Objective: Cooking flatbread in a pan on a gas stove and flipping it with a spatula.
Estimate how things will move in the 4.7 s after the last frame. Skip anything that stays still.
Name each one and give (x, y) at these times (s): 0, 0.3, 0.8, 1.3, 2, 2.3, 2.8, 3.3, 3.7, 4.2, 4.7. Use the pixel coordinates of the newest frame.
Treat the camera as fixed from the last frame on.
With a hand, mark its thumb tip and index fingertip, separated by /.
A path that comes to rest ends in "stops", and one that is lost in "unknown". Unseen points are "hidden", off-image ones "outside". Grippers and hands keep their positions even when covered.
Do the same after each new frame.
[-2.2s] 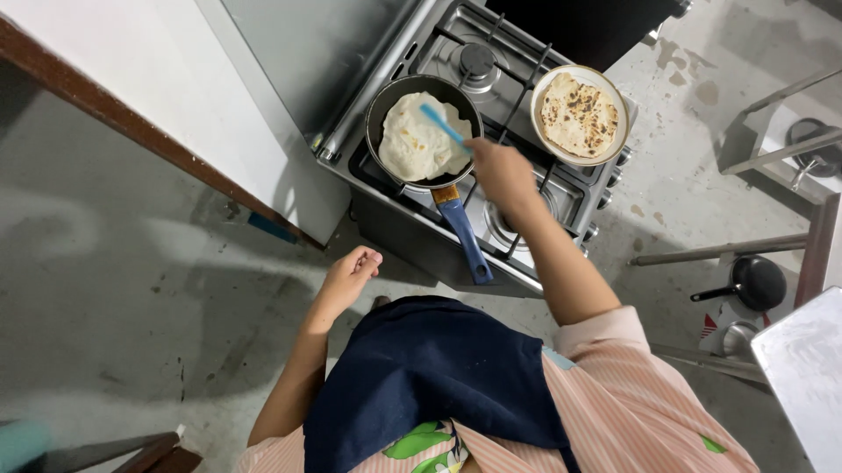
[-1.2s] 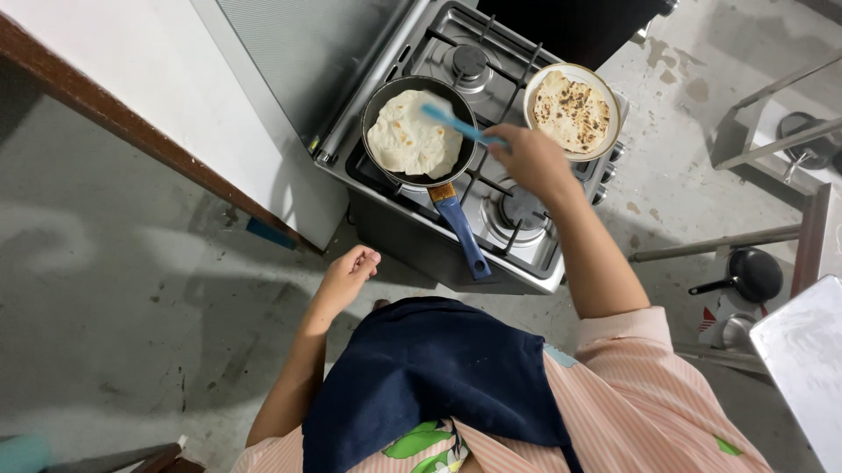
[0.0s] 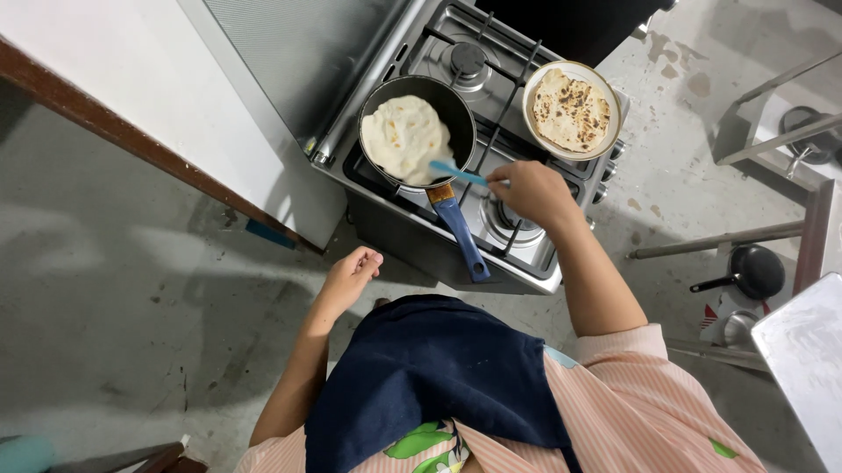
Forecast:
blue and white spatula: (466, 176) (441, 156) (419, 154) (430, 146) (459, 125) (480, 116) (469, 147) (463, 143) (482, 129) (441, 162) (447, 149)
pale flatbread: (407, 138) (412, 137) (413, 140) (410, 139) (408, 140) (411, 137) (401, 134) (401, 121) (438, 87) (412, 140) (421, 140)
right hand: (494, 188)/(493, 180) (473, 173)/(467, 162) (452, 164)/(445, 157) (458, 169)/(456, 163) (480, 151)/(478, 140) (505, 129)/(502, 120) (498, 157)/(497, 149) (486, 159)/(500, 164) (508, 157)/(526, 157) (475, 184)/(477, 173) (476, 173)/(473, 162)

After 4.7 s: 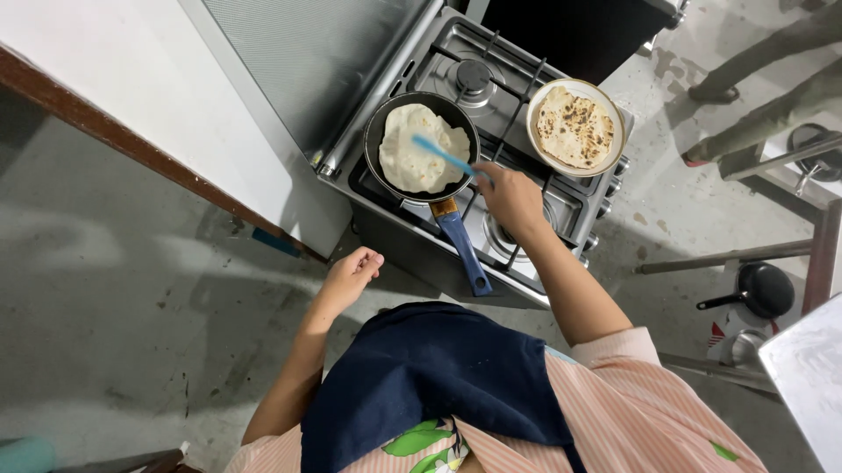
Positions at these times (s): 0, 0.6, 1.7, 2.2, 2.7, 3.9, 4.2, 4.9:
blue and white spatula: (447, 158) (457, 149) (463, 179) (442, 173) (452, 199) (453, 167) (476, 149) (464, 156)
pale flatbread: (422, 148) (423, 153) (411, 153) (400, 150) (409, 163) (413, 161) (406, 162) (413, 139)
left hand: (381, 258)/(379, 264) (380, 260)/(378, 268) (368, 278)/(367, 283) (374, 282)/(374, 284) (372, 282)/(373, 287) (372, 275)/(371, 282) (368, 270)/(369, 274) (377, 261)/(376, 269)
right hand: (477, 181)/(474, 170) (481, 167)/(476, 161) (489, 196)/(485, 191) (464, 190)/(464, 187) (474, 207)/(474, 203) (470, 184)/(471, 187) (497, 167)/(498, 161) (489, 167)/(505, 166)

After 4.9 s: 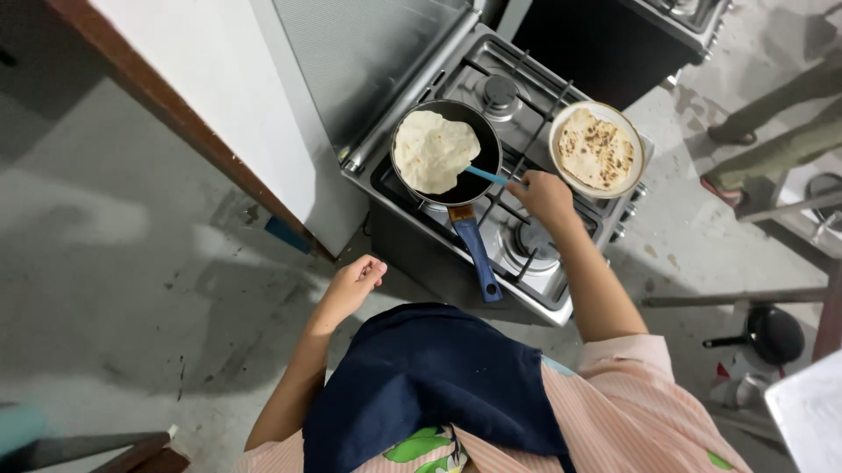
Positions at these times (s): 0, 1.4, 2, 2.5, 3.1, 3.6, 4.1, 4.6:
blue and white spatula: (482, 173) (470, 168) (474, 167) (473, 167) (471, 166) (471, 165) (486, 172) (496, 185)
right hand: (505, 187)/(521, 188) (496, 185)/(492, 186) (506, 182)/(498, 181) (504, 184)/(497, 182) (503, 183)/(495, 181) (502, 183)/(494, 180) (518, 181)/(513, 178) (525, 189)/(519, 189)

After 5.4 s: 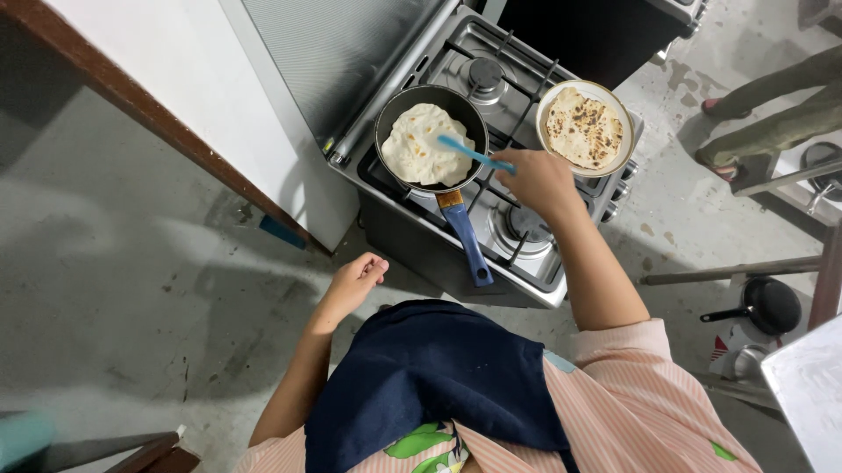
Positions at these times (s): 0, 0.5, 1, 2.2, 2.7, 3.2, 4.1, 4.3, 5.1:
blue and white spatula: (472, 152) (453, 171) (469, 151) (502, 141) (500, 173) (477, 161) (469, 174) (474, 167) (482, 159)
right hand: (498, 176)/(498, 165) (479, 198)/(480, 201) (496, 168)/(492, 160) (524, 159)/(519, 147) (541, 179)/(534, 166) (489, 175)/(503, 179) (485, 188)/(501, 193) (491, 186)/(500, 194) (505, 193)/(507, 177)

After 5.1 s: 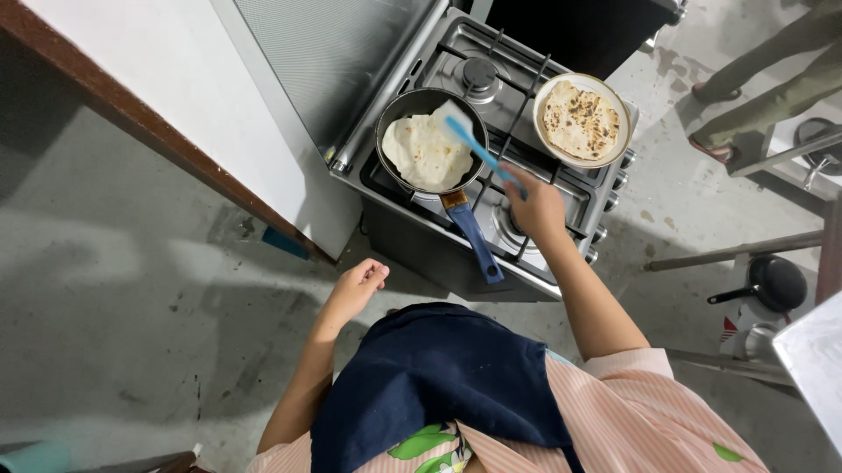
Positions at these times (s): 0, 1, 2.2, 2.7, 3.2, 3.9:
blue and white spatula: (479, 150) (486, 160) (444, 165) (474, 183) (464, 159) (508, 139)
pale flatbread: (426, 151) (436, 160) (435, 148) (433, 161) (439, 151) (444, 146)
frying pan with blue handle: (432, 142) (432, 142) (433, 155) (443, 151) (445, 157) (450, 140)
left hand: (386, 269)/(386, 276) (384, 272)/(383, 277) (474, 254)/(494, 268) (437, 246)/(441, 262) (426, 250)/(431, 264) (411, 236)/(420, 249)
right hand: (505, 182)/(506, 166) (509, 171)/(505, 166) (470, 189)/(466, 181) (495, 204)/(496, 207) (484, 183)/(484, 174) (537, 154)/(534, 158)

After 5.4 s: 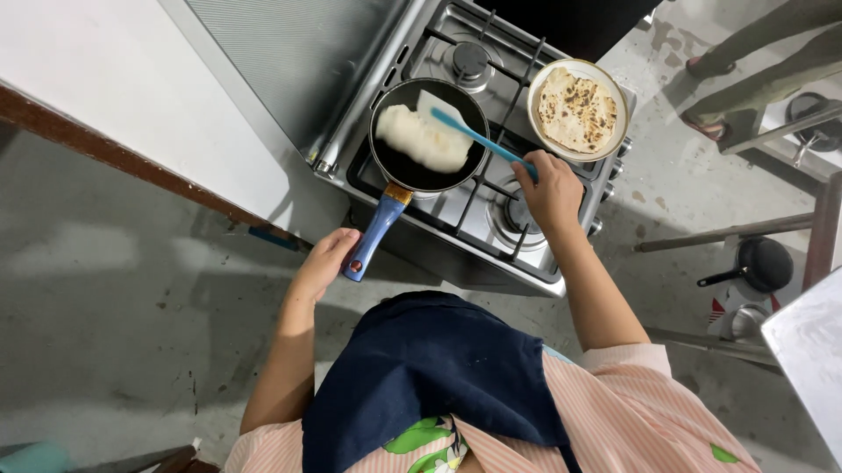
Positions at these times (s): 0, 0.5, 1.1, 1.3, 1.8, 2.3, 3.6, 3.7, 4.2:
blue and white spatula: (476, 135) (500, 124) (490, 136) (490, 137) (486, 140) (481, 140) (508, 141) (507, 145) (469, 161)
left hand: (353, 232)/(363, 242) (361, 241)/(367, 246) (364, 249)/(371, 250) (365, 249)/(372, 250) (365, 249)/(372, 251) (366, 249)/(372, 252) (374, 244)/(383, 244) (373, 242)/(382, 243) (370, 237)/(377, 239)
right hand: (515, 163)/(530, 161) (533, 173)/(531, 160) (525, 181)/(520, 170) (526, 183)/(521, 170) (522, 184)/(518, 171) (520, 183)/(515, 171) (546, 144)/(542, 142) (549, 148)/(545, 140) (486, 173)/(498, 166)

